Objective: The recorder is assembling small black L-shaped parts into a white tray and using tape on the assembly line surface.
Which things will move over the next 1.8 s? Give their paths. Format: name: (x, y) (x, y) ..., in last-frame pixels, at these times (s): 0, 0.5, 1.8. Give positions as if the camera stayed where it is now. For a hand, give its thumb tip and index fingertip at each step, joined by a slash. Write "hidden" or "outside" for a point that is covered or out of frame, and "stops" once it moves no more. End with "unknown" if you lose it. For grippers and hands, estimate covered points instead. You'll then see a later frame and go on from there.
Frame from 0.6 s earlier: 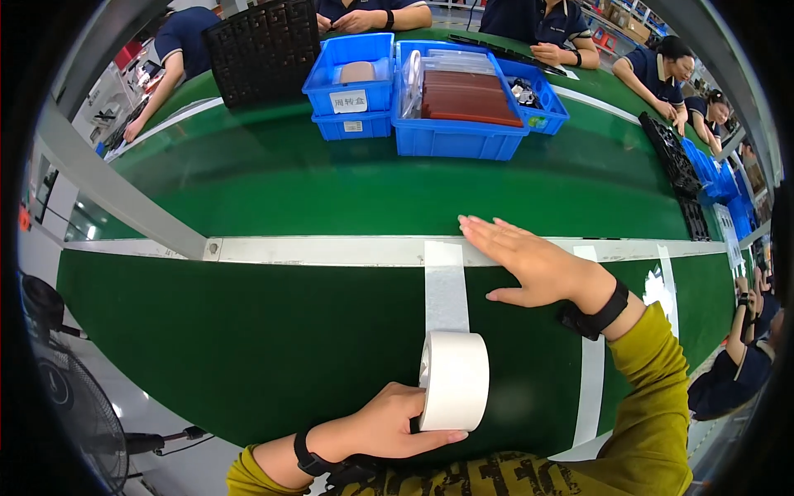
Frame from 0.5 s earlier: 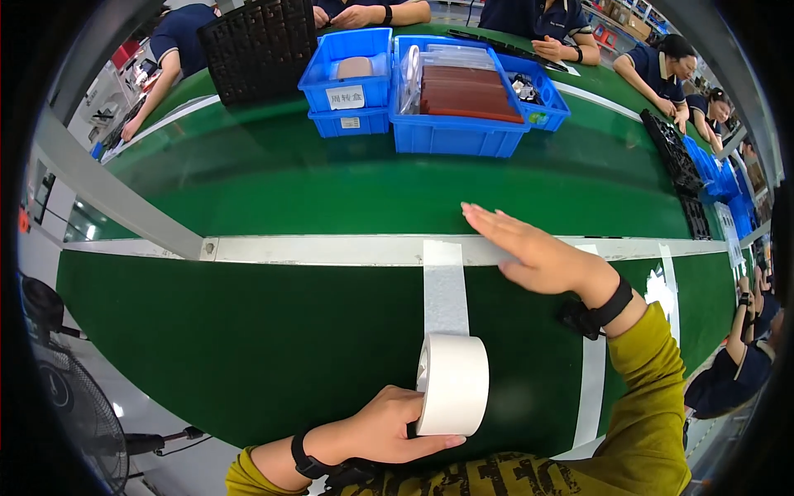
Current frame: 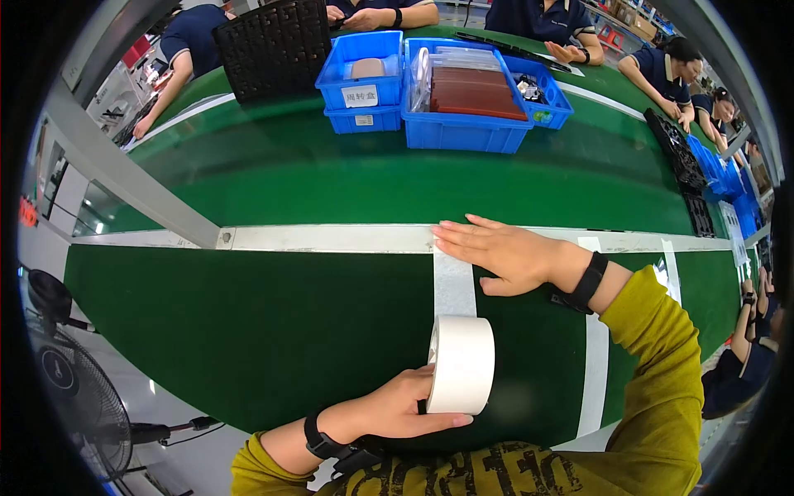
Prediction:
roll of white tape: (462, 365) (457, 367) (451, 447)
left hand: (459, 420)/(476, 398) (469, 409)/(479, 390) (461, 472)/(469, 457)
right hand: (481, 278)/(442, 241) (466, 323)/(436, 282) (462, 363)/(432, 342)

